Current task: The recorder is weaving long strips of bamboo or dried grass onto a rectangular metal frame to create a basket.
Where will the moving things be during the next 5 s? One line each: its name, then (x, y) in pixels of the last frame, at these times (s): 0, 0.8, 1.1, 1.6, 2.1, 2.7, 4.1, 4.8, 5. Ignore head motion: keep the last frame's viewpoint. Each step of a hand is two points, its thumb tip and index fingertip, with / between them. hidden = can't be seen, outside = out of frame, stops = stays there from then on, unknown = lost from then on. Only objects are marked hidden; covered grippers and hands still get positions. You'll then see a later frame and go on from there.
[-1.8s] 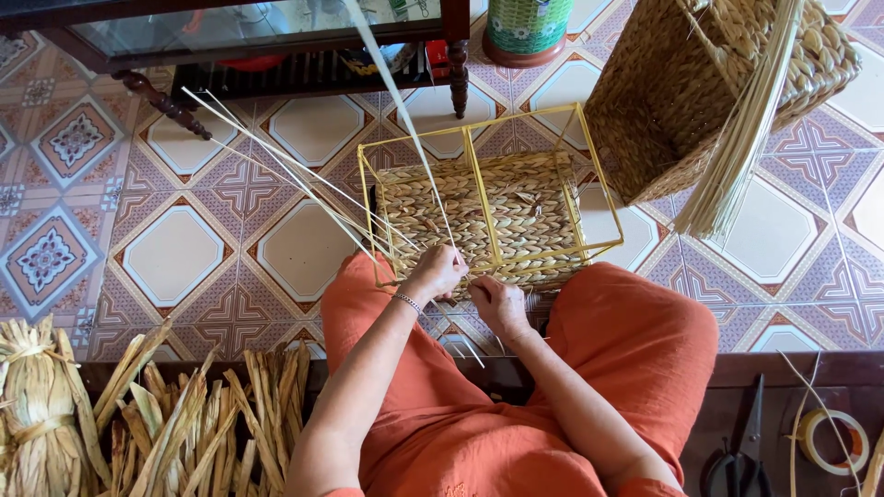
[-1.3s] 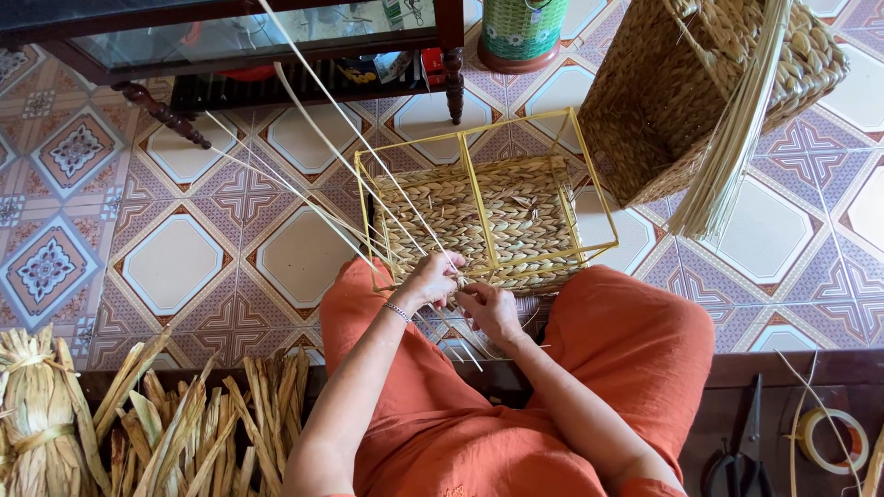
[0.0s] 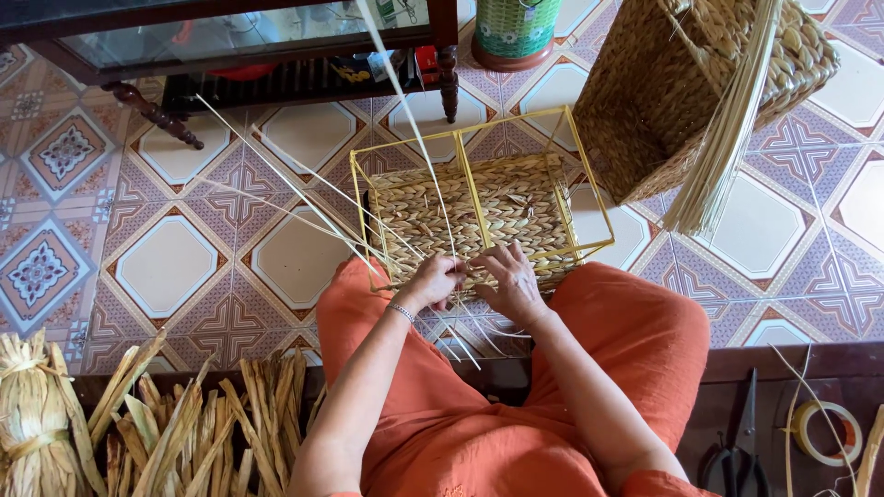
long pale bamboo strip: (418, 141) (380, 126) (412, 122) (391, 126) (398, 111) (377, 138) (375, 149) (363, 147) (361, 152)
thin bamboo strip: hidden hidden hidden (741, 116) (628, 242) (534, 148) (469, 136) (799, 370) (836, 399)
left hand: (463, 276)/(466, 277) (470, 273)/(468, 278) (465, 272)/(464, 276) (462, 273)/(464, 270) (463, 270)/(465, 269) (467, 269)/(459, 263) (451, 261)/(435, 251) (461, 275)/(468, 272) (467, 271)/(467, 269)
right hand: (481, 282)/(475, 265) (481, 269)/(484, 267) (674, 221)/(676, 218) (715, 208)/(718, 213) (548, 351)/(552, 343) (483, 243)/(482, 242) (473, 269)/(474, 266) (729, 317)/(734, 302) (778, 458)/(773, 459)

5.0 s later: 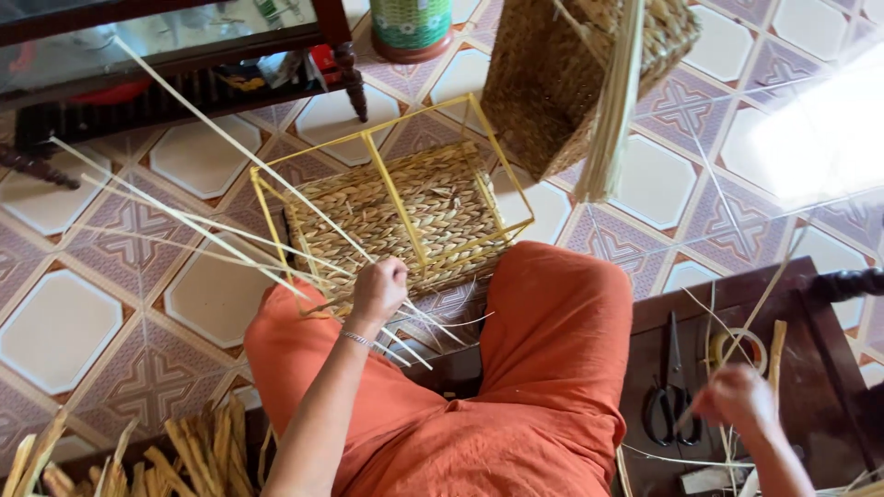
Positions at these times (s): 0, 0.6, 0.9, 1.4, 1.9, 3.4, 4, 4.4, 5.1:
thin bamboo strip: (746, 324) hidden hidden hidden hidden (691, 350) stops
long pale bamboo strip: hidden hidden hidden hidden (622, 82) (424, 122) (157, 304) (211, 148) (346, 147)
left hand: (405, 270)/(405, 268) (394, 279)/(403, 271) (394, 278)/(402, 270) (395, 279)/(402, 273) (394, 280)/(401, 273) (406, 267)/(410, 266) (405, 258)/(394, 234) (366, 227)/(362, 223) (407, 248)/(401, 246)
right hand: (708, 387)/(703, 389) (640, 212)/(635, 213) (610, 196)/(608, 203) (599, 187)/(611, 191) (607, 172)/(614, 181) (439, 256)/(441, 249) (419, 258)/(418, 255) (422, 276)/(414, 257) (420, 268)/(416, 262)

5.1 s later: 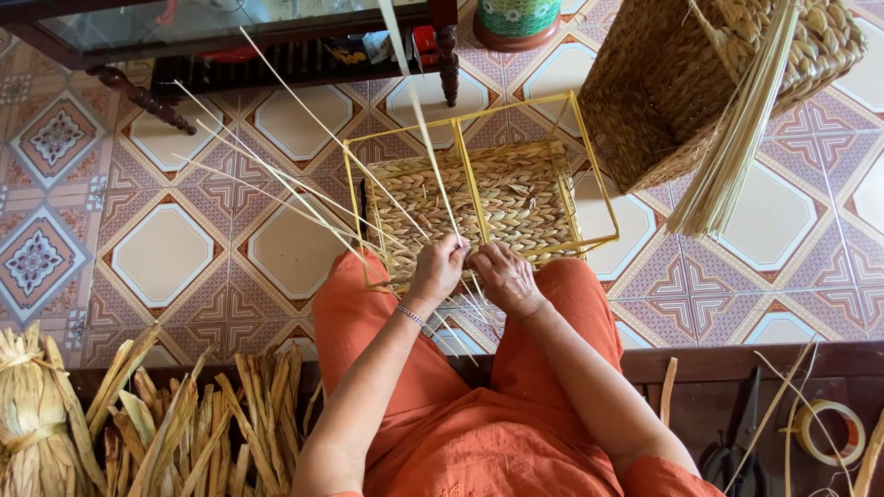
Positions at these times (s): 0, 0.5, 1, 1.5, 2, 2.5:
long pale bamboo strip: (425, 138) (417, 137) (434, 145) (429, 160) (410, 155) (433, 159)
left hand: (467, 246)/(462, 243) (470, 264)/(468, 256) (469, 266)/(467, 262) (472, 261)/(467, 258) (469, 259)/(468, 260) (472, 262)/(469, 267)
right hand: (478, 268)/(475, 262) (479, 264)/(480, 260) (481, 278)/(478, 273) (480, 284)/(478, 283) (480, 277)/(474, 271) (482, 279)/(477, 275)

